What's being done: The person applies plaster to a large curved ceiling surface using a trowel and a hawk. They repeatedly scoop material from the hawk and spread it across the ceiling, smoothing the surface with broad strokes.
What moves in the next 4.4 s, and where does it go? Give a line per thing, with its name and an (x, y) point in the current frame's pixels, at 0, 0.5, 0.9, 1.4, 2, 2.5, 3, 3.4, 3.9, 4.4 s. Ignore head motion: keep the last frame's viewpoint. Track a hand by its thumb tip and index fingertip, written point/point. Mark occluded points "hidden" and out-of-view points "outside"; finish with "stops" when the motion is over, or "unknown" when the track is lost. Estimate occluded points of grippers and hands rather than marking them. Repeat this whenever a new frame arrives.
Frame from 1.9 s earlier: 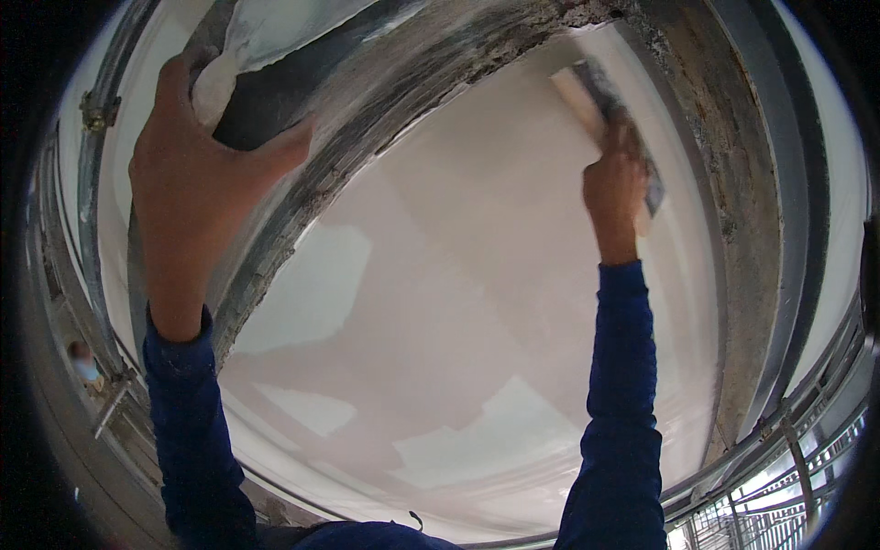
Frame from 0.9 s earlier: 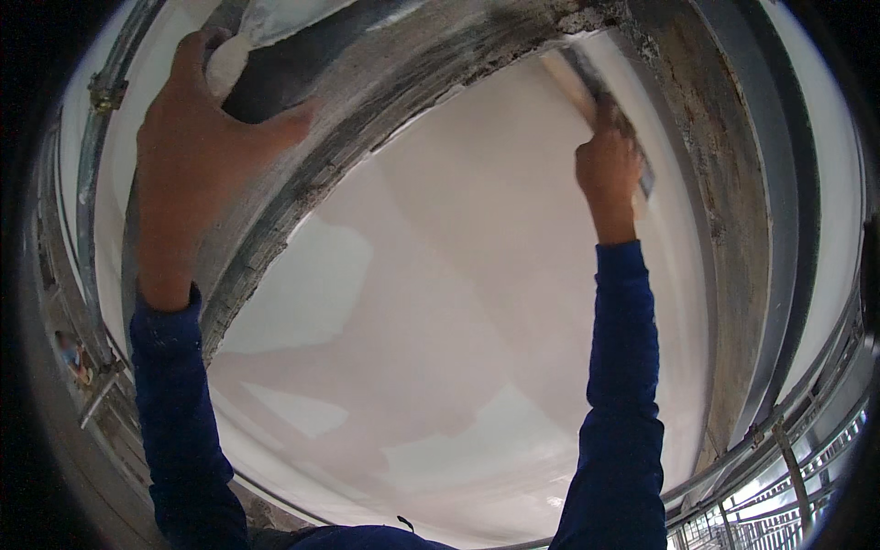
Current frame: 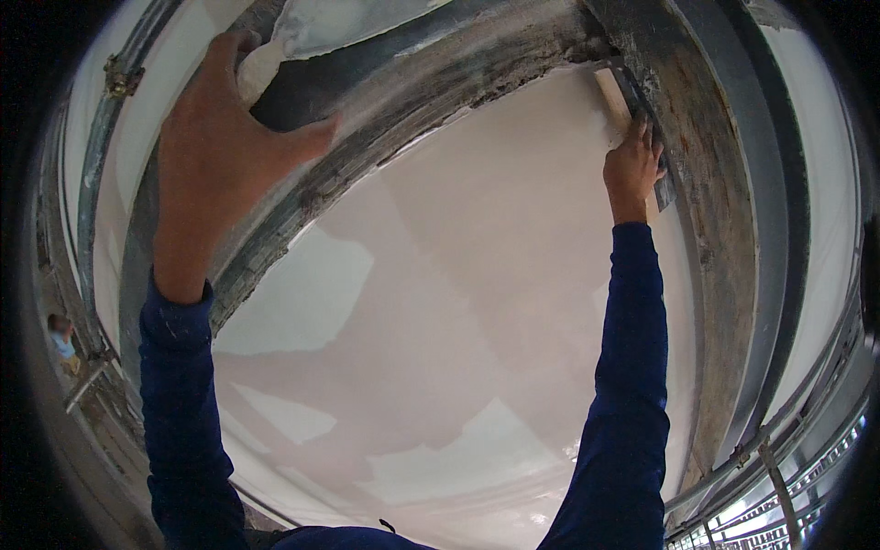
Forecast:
rectangular plastering blade with wooden grip: (638, 129) (634, 124) (619, 134) (629, 120) (646, 126) (529, 175) (638, 125) (589, 141) (599, 139) (585, 123)
wide metal putty knife with pale handle: (316, 27) (283, 27) (311, 22) (282, 26) (295, 26) (304, 30) (335, 16) (294, 31) (336, 22) (311, 16)
right hand: (627, 144)/(643, 115) (624, 140)/(633, 114) (611, 152)/(621, 116) (625, 140)/(629, 104) (634, 139)/(648, 117) (511, 193)/(522, 148) (626, 128)/(639, 106) (580, 157)/(584, 118) (603, 164)/(592, 120) (614, 141)/(597, 102)

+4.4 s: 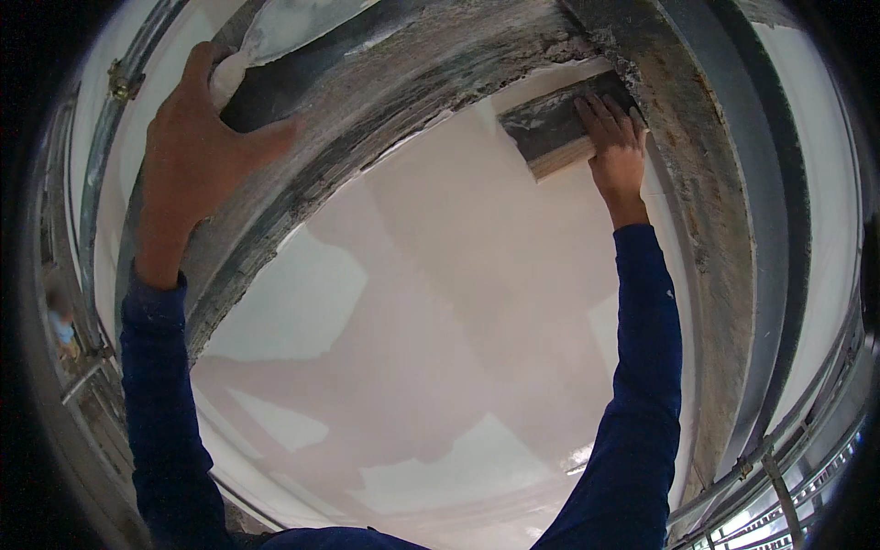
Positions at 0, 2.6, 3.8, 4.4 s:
rectangular plastering blade with wooden grip: (569, 124) (594, 451) (349, 432) (381, 359)
wide metal putty knife with pale handle: (282, 27) (199, 69) (279, 483) (200, 438)
left hand: (284, 123)/(231, 49) (236, 124)/(185, 51) (252, 536)/(221, 497) (213, 518)/(192, 476)
right hand: (600, 142)/(579, 101) (584, 450)/(601, 434) (348, 447)/(328, 420) (384, 396)/(385, 377)

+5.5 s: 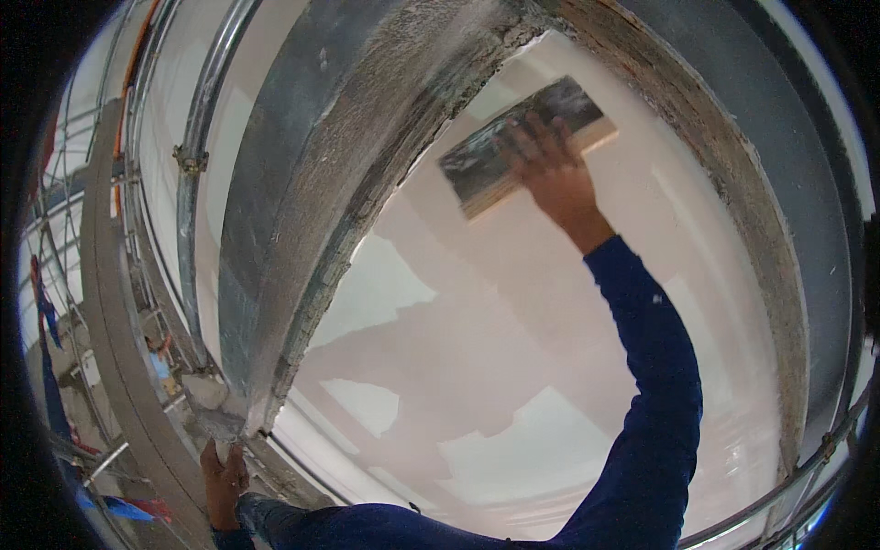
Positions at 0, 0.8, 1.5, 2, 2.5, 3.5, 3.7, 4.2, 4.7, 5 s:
rectangular plastering blade with wooden grip: (527, 144) (533, 87) (604, 159) (662, 228) (707, 314) (700, 451) (738, 394) (751, 353) (718, 314) (666, 470)
wide metal putty knife with pale handle: (216, 410) (235, 425) (251, 411) (278, 381) (285, 374) (329, 384) (344, 390) (318, 362) (319, 345) (329, 358)
left hand: (236, 458)/(222, 437) (252, 461)/(235, 452) (261, 449)/(243, 433) (288, 417)/(276, 407) (291, 412)/(284, 394) (300, 412)/(301, 391) (316, 414)/(315, 395) (301, 398)/(301, 379) (292, 383)/(304, 367) (307, 401)/(319, 381)
right hand: (525, 167)/(499, 140) (546, 92)/(520, 75) (615, 172)/(588, 143) (677, 245)/(654, 214) (712, 332)/(707, 299) (690, 457)/(714, 443) (726, 403)/(749, 389) (746, 349)/(759, 345) (698, 336)/(725, 324) (646, 470)/(660, 466)

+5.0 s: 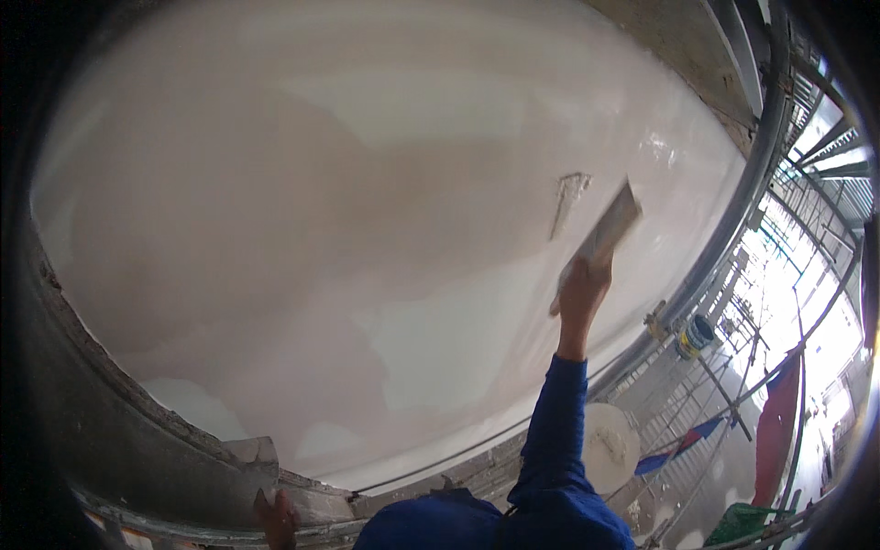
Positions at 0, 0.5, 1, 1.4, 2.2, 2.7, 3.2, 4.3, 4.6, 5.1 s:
rectangular plastering blade with wooden grip: (600, 245) (471, 408) (445, 424) (530, 414) (707, 250) hidden hidden (600, 212) (557, 203) (579, 286)
wide metal putty knife with pale handle: (256, 465) (355, 440) (348, 442) (293, 350) (397, 377) (375, 394) (390, 398) (416, 391) (398, 420) (396, 384)
left hand: (287, 506)/(273, 486) (358, 484)/(352, 465) (366, 486)/(361, 470) (331, 404)/(317, 398) (390, 396)/(385, 388) (375, 399)/(369, 391) (386, 400)/(379, 393) (424, 415)/(409, 406) (413, 444)/(395, 435) (420, 410)/(404, 403)
right hand: (575, 265)/(587, 245) (467, 432)/(465, 415) (459, 449)/(452, 438) (533, 420)/(528, 415) (714, 246)/(715, 234) unknown

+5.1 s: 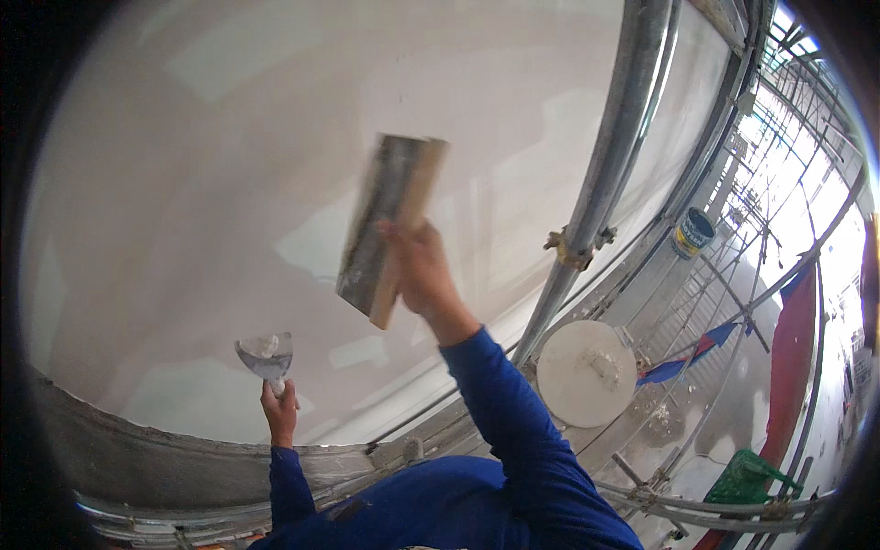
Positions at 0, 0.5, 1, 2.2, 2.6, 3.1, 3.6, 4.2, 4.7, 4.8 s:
rectangular plastering blade with wooden grip: (392, 228) (527, 158) (593, 87) (378, 128) (329, 237) (397, 343) (498, 227) (583, 90) stops
wide metal putty knife with pale handle: (267, 359) (266, 368) (274, 446) (286, 412) (285, 369) (357, 304) (337, 318) (272, 423) (249, 449) (249, 438)
left hand: (290, 381)/(283, 375) (284, 389)/(276, 384) (290, 477)/(280, 465) (296, 435)/(290, 430) (295, 393)/(294, 386) (344, 341)/(356, 348) (324, 349)/(334, 341) (274, 440)/(271, 435) (257, 474)/(255, 474) (256, 465)/(256, 467)
right hand: (383, 228)/(386, 220) (520, 170)/(523, 158) (589, 99)/(592, 96) (374, 169)/(392, 129) (351, 279)/(342, 248) (420, 348)/(386, 327) (491, 247)/(496, 221) (578, 102)/(584, 95) (576, 102)/(573, 95) (571, 104)/(567, 96)

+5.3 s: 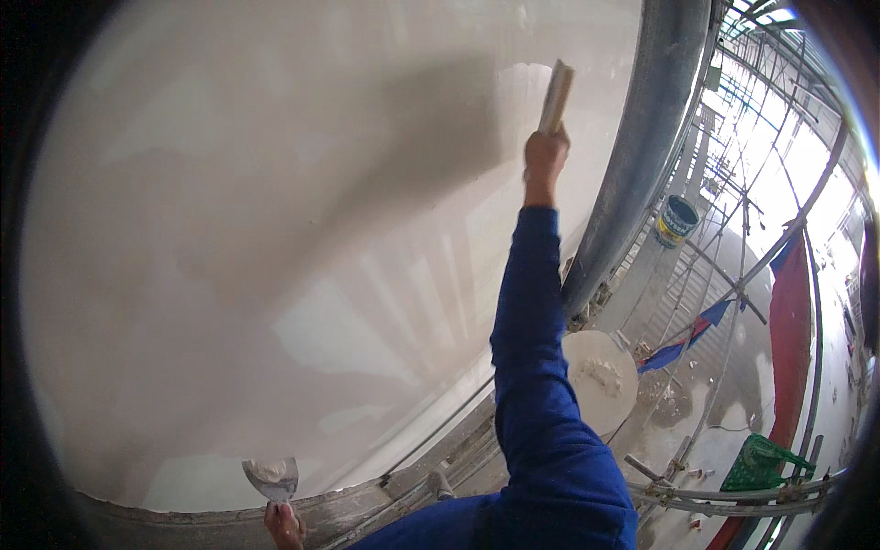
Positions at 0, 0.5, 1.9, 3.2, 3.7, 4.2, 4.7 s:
rectangular plastering blade with wooden grip: (553, 110) (501, 96) (521, 138) (220, 299) (415, 434) (461, 320) (573, 109)
wide metal putty knife with pale handle: (272, 480) (273, 481) (190, 349) (183, 377) (364, 388) (271, 400) (218, 373)
left hand: (281, 504)/(285, 511) (282, 504)/(287, 511) (220, 372)/(216, 356) (219, 386)/(221, 373) (359, 434)/(367, 424) (269, 441)/(281, 423) (231, 400)/(231, 382)
right hand: (547, 133)/(546, 122) (485, 133)/(502, 105) (515, 158)/(511, 148) (258, 338)/(242, 287) (424, 434)/(397, 419) (463, 352)/(462, 333) (561, 122)/(563, 117)

